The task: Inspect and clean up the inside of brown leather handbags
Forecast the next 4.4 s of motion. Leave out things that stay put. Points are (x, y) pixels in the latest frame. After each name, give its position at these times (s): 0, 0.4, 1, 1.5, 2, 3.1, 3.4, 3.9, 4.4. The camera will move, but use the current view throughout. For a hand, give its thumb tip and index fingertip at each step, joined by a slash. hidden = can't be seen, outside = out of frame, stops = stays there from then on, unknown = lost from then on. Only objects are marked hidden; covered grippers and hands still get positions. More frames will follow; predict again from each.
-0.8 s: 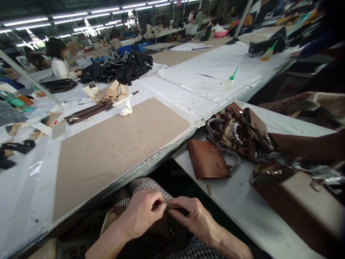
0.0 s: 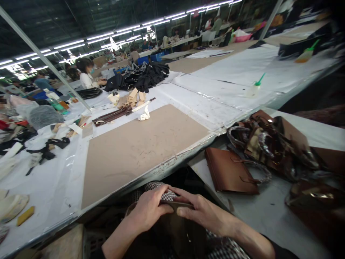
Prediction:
olive and brown leather handbag: (170, 232) (161, 223) (159, 226) (167, 231) (162, 230) (166, 222) (166, 223) (165, 222) (163, 221)
left hand: (173, 209)/(176, 192) (141, 204)/(147, 201) (149, 202)/(155, 200) (150, 217)/(154, 198) (141, 203)/(143, 202) (145, 200)/(149, 199) (143, 203)/(145, 204) (141, 200)/(143, 201) (141, 200)/(145, 202)
right hand: (179, 210)/(168, 196) (176, 195)/(169, 199) (174, 201)/(162, 198) (157, 203)/(151, 204) (156, 201)/(150, 204) (154, 195)/(153, 201) (157, 196)/(150, 200) (152, 200)/(147, 199) (147, 193)/(146, 195)

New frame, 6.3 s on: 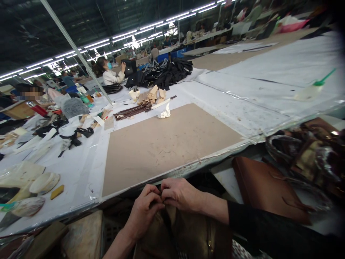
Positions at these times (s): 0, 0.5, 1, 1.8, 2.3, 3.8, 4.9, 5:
olive and brown leather handbag: (184, 233) (180, 235) (180, 231) (179, 228) (180, 225) hidden hidden hidden
left hand: (161, 205)/(162, 207) (159, 211)/(160, 198) (161, 206)/(166, 200) (165, 199)/(165, 201) (167, 200)/(168, 201) outside/(157, 222) unknown
right hand: (164, 202)/(165, 201) (171, 202)/(169, 205) (171, 197)/(170, 198) (170, 195)/(169, 185) (175, 198)/(167, 200) unknown

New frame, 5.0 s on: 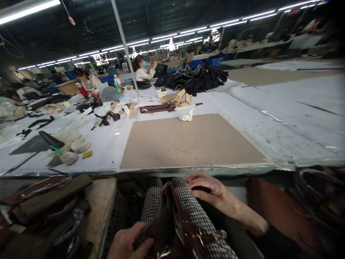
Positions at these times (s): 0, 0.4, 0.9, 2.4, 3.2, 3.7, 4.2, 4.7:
olive and brown leather handbag: hidden (159, 233) (157, 223) (158, 236) (162, 234) (162, 231) (163, 231) (158, 224)
right hand: (194, 194)/(189, 189) (154, 206)/(159, 201) (156, 195)/(162, 195) (155, 203)/(155, 198) (160, 205)/(160, 199) (157, 202)/(154, 199) (153, 209)/(153, 207) (171, 237)/(173, 197)

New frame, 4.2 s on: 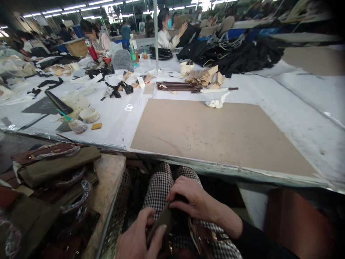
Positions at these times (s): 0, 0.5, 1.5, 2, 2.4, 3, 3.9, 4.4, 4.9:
olive and brown leather handbag: (181, 232) (174, 220) (228, 226) (222, 221) (222, 221) (221, 220) hidden hidden (202, 218)
left hand: (158, 223)/(156, 210) (178, 196)/(176, 189) (209, 207)/(222, 195) (205, 196)/(214, 197) (206, 195)/(212, 198) (203, 194)/(203, 193) unknown
right hand: (169, 204)/(170, 202) (188, 238)/(199, 199) (260, 235)/(256, 226) (254, 225)/(241, 215) (253, 224)/(250, 228) (243, 214)/(253, 212) unknown

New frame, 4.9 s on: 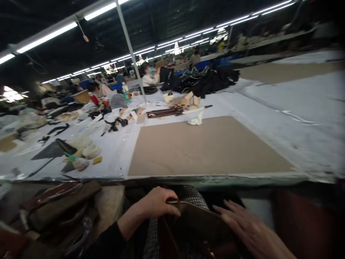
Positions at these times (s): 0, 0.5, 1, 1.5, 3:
olive and brown leather handbag: (191, 232) (190, 240) (191, 240) (200, 239) (195, 244)
left hand: (184, 216)/(180, 206) (180, 216)/(180, 214) (182, 211)/(183, 214) (180, 223)/(181, 219) (167, 209)/(167, 213)
right hand: (223, 220)/(218, 204) (188, 210)/(181, 208) (186, 216)/(176, 203) (189, 217)/(182, 214) (188, 211)/(191, 216)

